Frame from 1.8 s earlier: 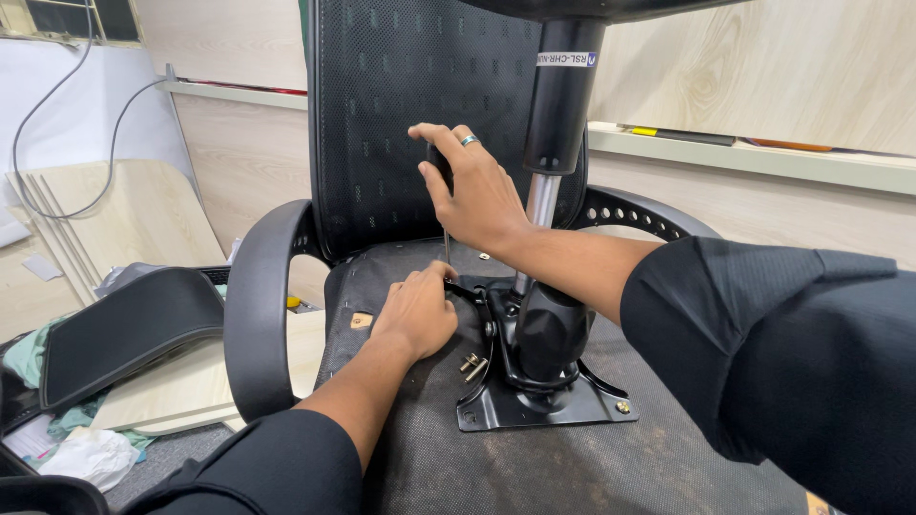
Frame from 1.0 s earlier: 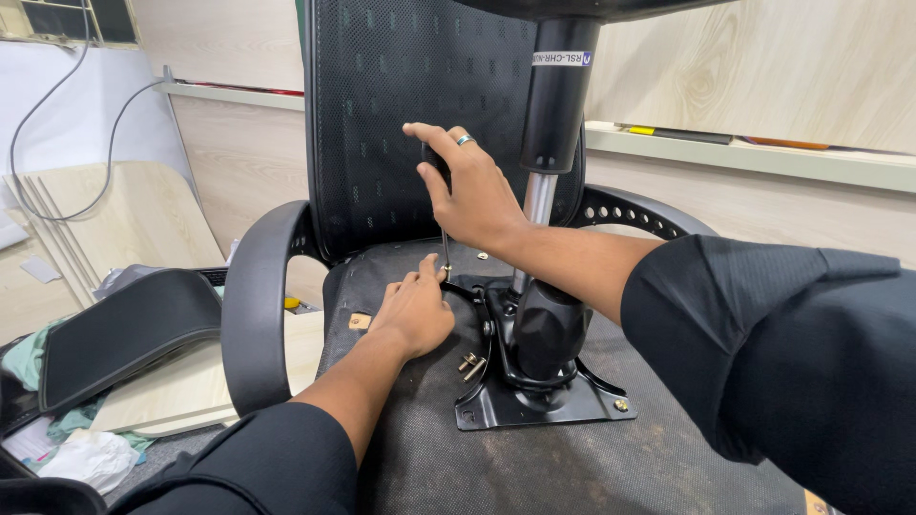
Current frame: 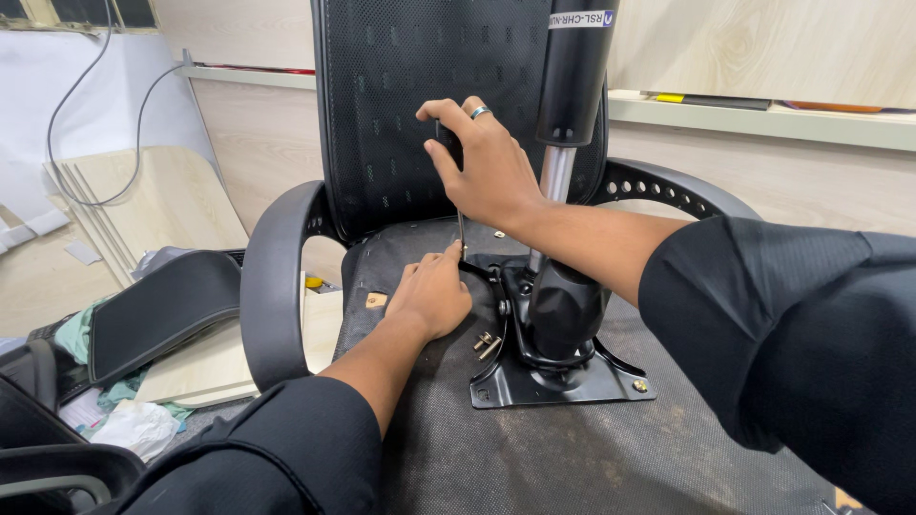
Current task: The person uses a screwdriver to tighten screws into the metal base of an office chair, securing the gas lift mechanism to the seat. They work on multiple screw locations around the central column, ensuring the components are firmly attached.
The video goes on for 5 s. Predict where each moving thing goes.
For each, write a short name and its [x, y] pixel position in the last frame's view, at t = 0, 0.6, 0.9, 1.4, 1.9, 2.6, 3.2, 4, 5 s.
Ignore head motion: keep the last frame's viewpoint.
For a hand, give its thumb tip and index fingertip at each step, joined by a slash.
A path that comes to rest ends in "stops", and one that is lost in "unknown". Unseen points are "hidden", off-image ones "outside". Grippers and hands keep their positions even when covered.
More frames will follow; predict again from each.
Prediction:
right hand: [439, 149]/[430, 116] [440, 145]/[433, 114] [442, 146]/[427, 112] [433, 145]/[425, 96] [437, 154]/[421, 106] [442, 142]/[420, 99] [447, 132]/[425, 86] [442, 138]/[427, 84] [449, 140]/[429, 96]

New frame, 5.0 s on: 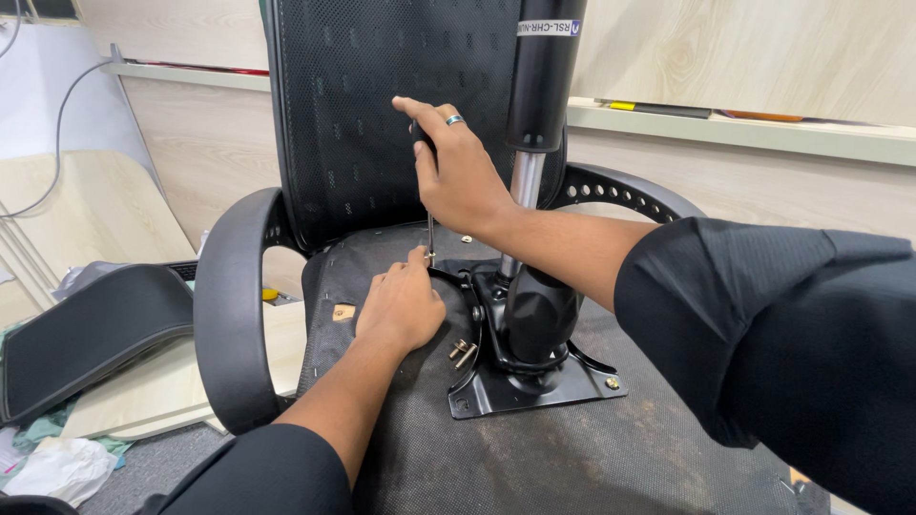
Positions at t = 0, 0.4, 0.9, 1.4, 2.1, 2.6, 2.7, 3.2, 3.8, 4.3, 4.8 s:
right hand: [417, 145]/[396, 100] [416, 140]/[398, 84] [416, 143]/[394, 90] [409, 145]/[394, 102] [411, 145]/[410, 82] [413, 132]/[396, 75] [413, 134]/[394, 83] [413, 142]/[392, 102] [407, 157]/[397, 128] [408, 149]/[395, 112] [410, 150]/[396, 124]

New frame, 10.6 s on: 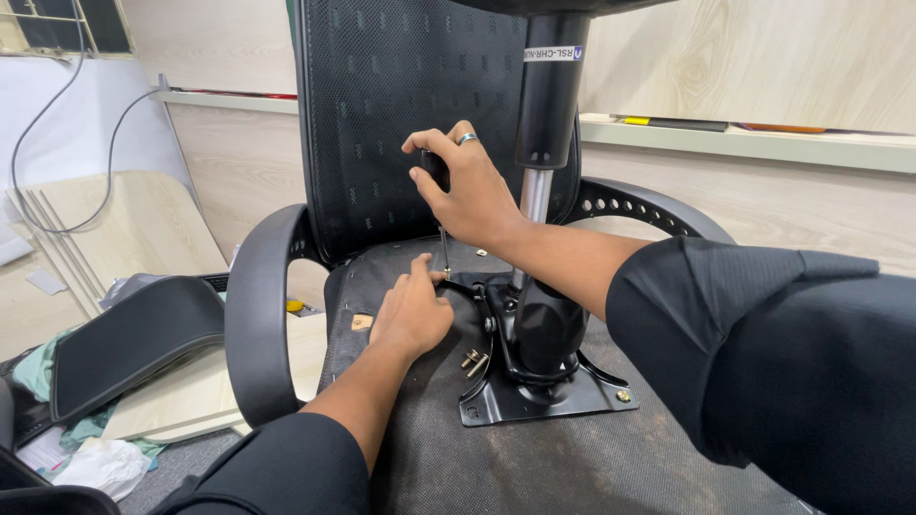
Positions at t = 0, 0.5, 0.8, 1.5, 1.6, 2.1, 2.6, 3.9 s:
right hand: [421, 176]/[413, 150] [425, 174]/[411, 140] [427, 170]/[414, 125] [420, 156]/[398, 116] [420, 167]/[398, 126] [420, 174]/[402, 138] [433, 160]/[410, 129] [420, 166]/[401, 125]

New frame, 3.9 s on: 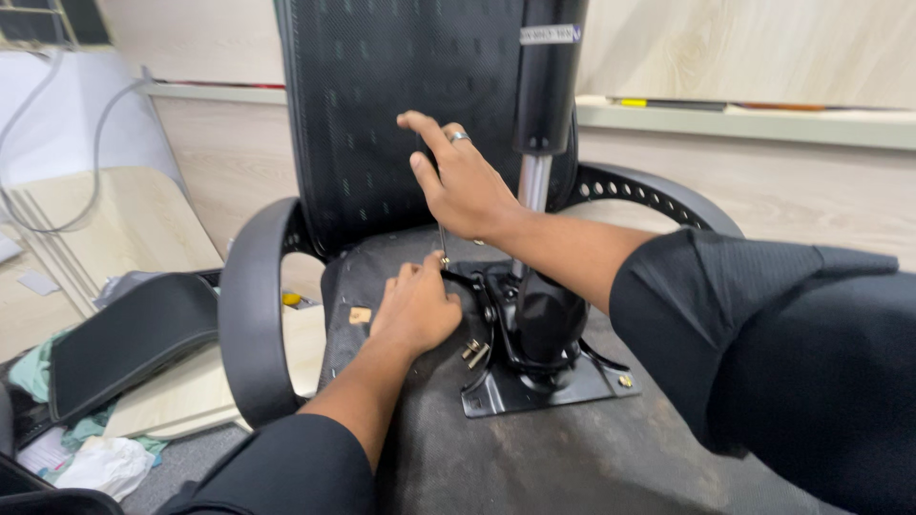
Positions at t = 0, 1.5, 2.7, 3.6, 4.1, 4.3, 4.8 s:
brass-coloured screw: [444, 263] [385, 240] [447, 258] [447, 264] stops
left hand: [450, 297]/[434, 252] [405, 278]/[396, 246] [463, 289]/[457, 260] [456, 296]/[452, 267] stops

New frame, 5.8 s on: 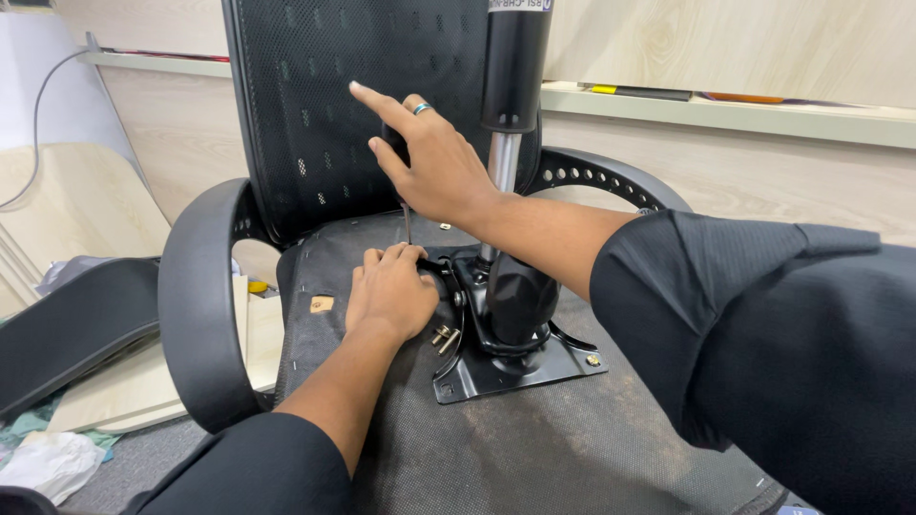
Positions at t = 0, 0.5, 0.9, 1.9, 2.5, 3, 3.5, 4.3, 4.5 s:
left hand: [424, 278]/[419, 251] [426, 279]/[418, 250] [428, 281]/[419, 246] [425, 278]/[413, 251] [424, 278]/[412, 252] [431, 280]/[391, 232] stops
right hand: [383, 147]/[365, 90] [378, 151]/[367, 95] [392, 148]/[374, 97] [384, 140]/[369, 106] [380, 123]/[357, 91] [390, 137]/[364, 92] [387, 142]/[365, 93] [385, 127]/[354, 87] [376, 145]/[364, 117]

